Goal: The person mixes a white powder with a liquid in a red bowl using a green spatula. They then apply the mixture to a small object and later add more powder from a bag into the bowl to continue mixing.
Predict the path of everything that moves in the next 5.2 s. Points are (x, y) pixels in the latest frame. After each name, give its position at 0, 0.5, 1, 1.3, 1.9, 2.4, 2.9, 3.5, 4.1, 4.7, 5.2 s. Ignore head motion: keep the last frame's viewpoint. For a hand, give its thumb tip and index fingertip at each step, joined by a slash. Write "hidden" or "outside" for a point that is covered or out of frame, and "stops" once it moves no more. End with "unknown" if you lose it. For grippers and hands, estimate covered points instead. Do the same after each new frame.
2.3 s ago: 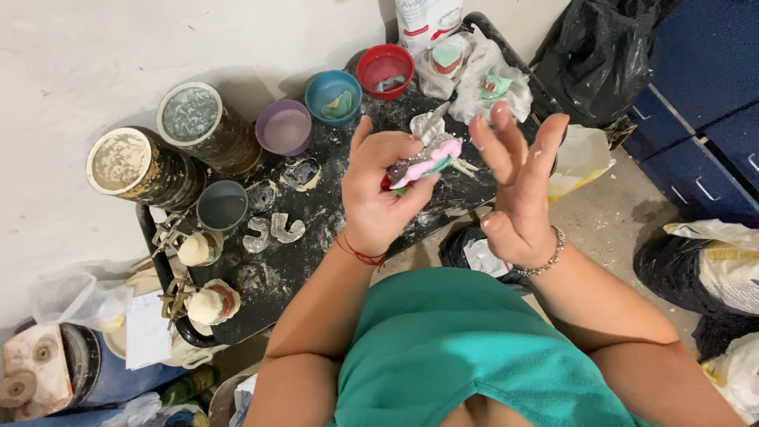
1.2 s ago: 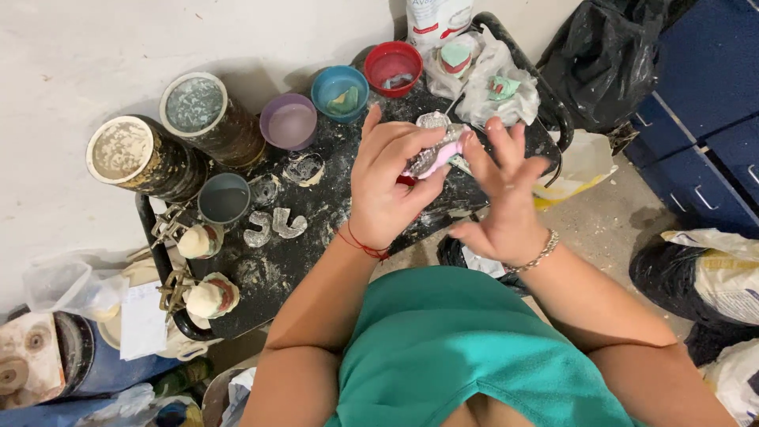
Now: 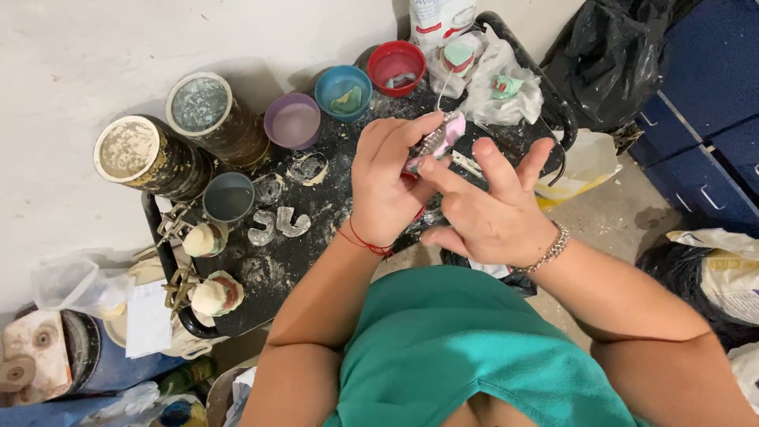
metal impression tray with pink paste and dental cast: (440, 140) (433, 145) (428, 139) (438, 141) (428, 134) (418, 134) (434, 149) (430, 183) (420, 147) (419, 183) (414, 183)
left hand: (448, 153)/(436, 120) (445, 160)/(429, 127) (436, 157)/(416, 123) (449, 151)/(435, 121) (432, 142)/(430, 113) (425, 155)/(391, 107) (434, 183)/(404, 140) (434, 205)/(398, 152) (427, 171)/(375, 134) (430, 198)/(390, 156) (426, 197)/(376, 167)
right hand: (421, 243)/(435, 195) (441, 214)/(441, 184) (488, 236)/(557, 145) (448, 238)/(523, 140) (425, 247)/(513, 164) (495, 167)/(569, 97) (443, 176)/(469, 133) (452, 204)/(507, 123) (429, 223)/(419, 194) (463, 271)/(534, 172) (523, 248)/(597, 153)

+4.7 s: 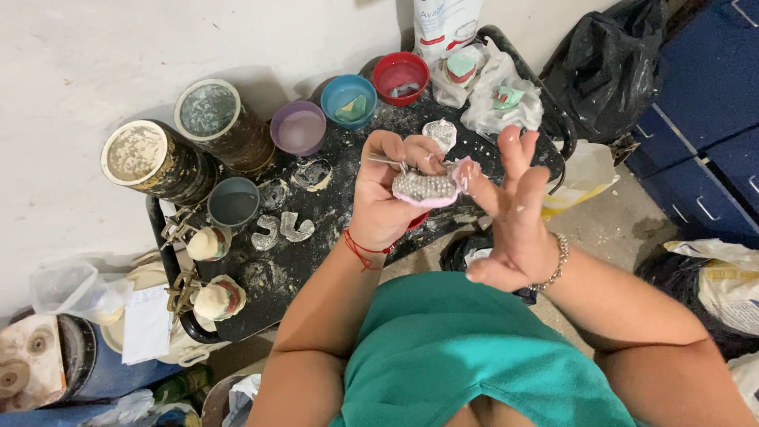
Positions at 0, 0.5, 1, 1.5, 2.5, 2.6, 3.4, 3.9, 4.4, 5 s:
metal impression tray with pink paste and dental cast: (428, 186) (423, 187) (437, 192) (417, 163) (337, 200) (340, 197) (334, 204) stops
red mixing bowl: (417, 219) (417, 219) (417, 219) (417, 219) (417, 219) (395, 205) (401, 204) (411, 203) (418, 204) (405, 198)
left hand: (438, 201)/(400, 161) (435, 200)/(386, 170) (421, 199)/(403, 207) (403, 173)/(392, 185) (332, 209)/(333, 191) (330, 202)/(336, 187) (320, 232)/(313, 195) (424, 246)/(413, 175) (426, 224)/(416, 165) (435, 218)/(390, 156)
right hand: (470, 273)/(541, 176) (529, 251)/(601, 158) (531, 293)/(571, 176) (518, 255)/(605, 156) (418, 239)/(410, 194) (416, 232)/(399, 201) (425, 227)/(409, 213) (434, 231)/(431, 189) (463, 230)/(447, 203) (434, 202)/(416, 188)

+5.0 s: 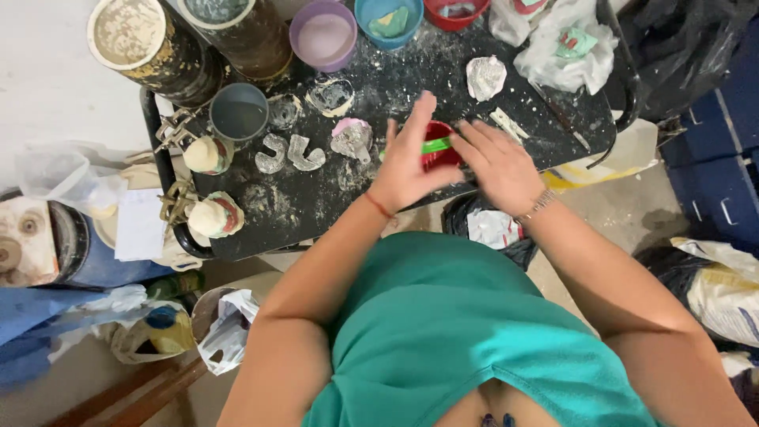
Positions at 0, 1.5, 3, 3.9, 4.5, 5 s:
red mixing bowl: (438, 146) (447, 154) (432, 152) (431, 160) (457, 169) (462, 148)
green spatula: (433, 146) (495, 167) (503, 129) (454, 136) (463, 157) (471, 159)
left hand: (466, 175)/(430, 93) (457, 186)/(446, 111) (422, 202)/(422, 152) (394, 140)/(412, 129) (446, 138)/(464, 128) (447, 136)/(464, 102)
right hand: (466, 157)/(450, 137) (515, 189)/(510, 178) (520, 156)/(516, 138) (470, 164)/(466, 143) (488, 157)/(473, 153) (503, 184)/(495, 171)

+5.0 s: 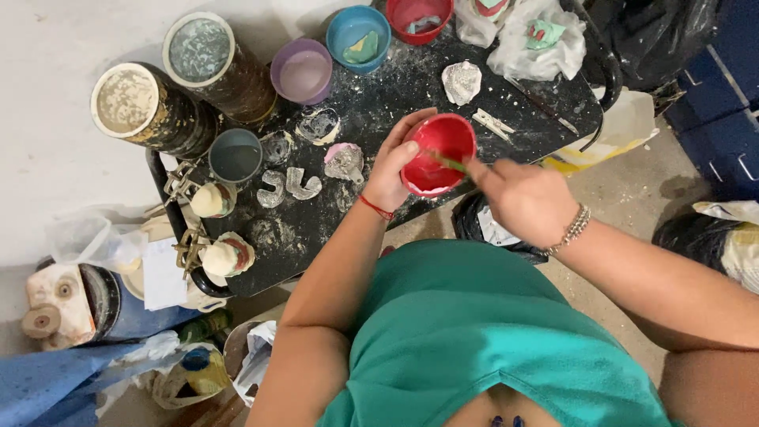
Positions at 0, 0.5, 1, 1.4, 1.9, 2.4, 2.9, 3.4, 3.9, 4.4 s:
red mixing bowl: (438, 155) (450, 150) (446, 139) (457, 135) (451, 118) (466, 126) (455, 132) (452, 123) (470, 123) (474, 130)
green spatula: (452, 164) (446, 178) (443, 171) (485, 109) (449, 163) (489, 125) (502, 140) (461, 165) (491, 137) (521, 127)
left hand: (421, 147)/(433, 112) (436, 129)/(447, 106) (437, 123)/(437, 93) (465, 128)/(459, 90) (427, 128)/(436, 72) (436, 92)/(464, 84) (471, 111)/(466, 91) (454, 114)/(451, 76) (440, 101)/(473, 95) (492, 130)/(480, 89)
right hand: (485, 183)/(476, 172) (487, 196)/(471, 187) (486, 196)/(466, 181) (531, 112)/(512, 104) (461, 200)/(456, 174) (522, 137)/(504, 122) (551, 136)/(524, 126) (464, 189)/(463, 169) (516, 157)/(515, 131) (558, 145)/(548, 126)

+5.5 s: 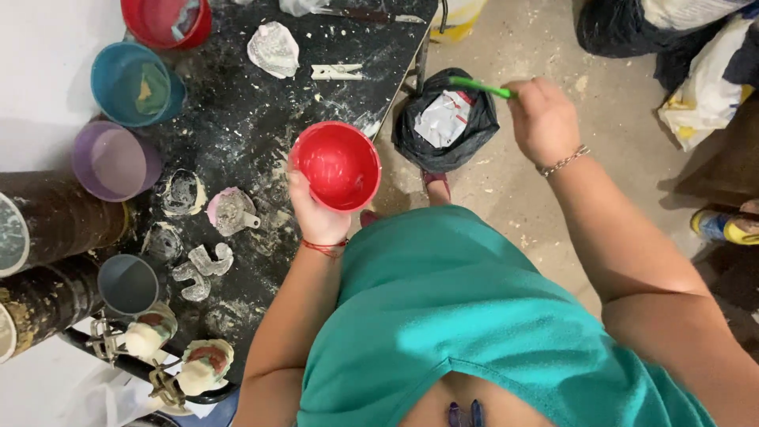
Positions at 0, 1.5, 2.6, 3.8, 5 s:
red mixing bowl: (336, 166) (273, 176) stops
green spatula: (483, 88) (302, 121) (318, 125) stops
left hand: (290, 163)/(297, 137) (265, 225)/(246, 220) (435, 49)/(481, 33) (410, 99)/(378, 63) (234, 266)/(209, 267)
right hand: (507, 98)/(505, 88) (332, 116)/(308, 105) (444, 158)/(439, 63) (407, 167)/(343, 132) (362, 118)/(341, 102)

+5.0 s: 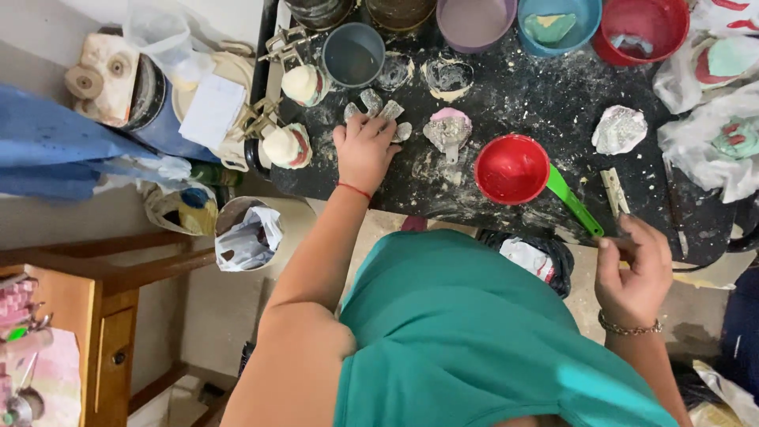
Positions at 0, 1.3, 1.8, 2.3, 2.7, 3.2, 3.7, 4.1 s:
U-shaped metal impression tray: (394, 123) (544, 204) (533, 212) (529, 209) (526, 213) (505, 207) (393, 152) (407, 144)
left hand: (395, 145)/(393, 125) (537, 202)/(538, 197) (526, 210)/(525, 212) (521, 207)/(520, 211) (519, 216)/(516, 213) (496, 208)/(496, 202) (382, 151)/(376, 142) (408, 118)/(402, 106)
right hand: (610, 241)/(624, 220) (557, 209)/(557, 207) (551, 219)/(549, 216) (544, 213)/(541, 208) (541, 211)/(536, 206) (529, 208)/(523, 197) (604, 214)/(589, 224) (682, 283)/(682, 277)

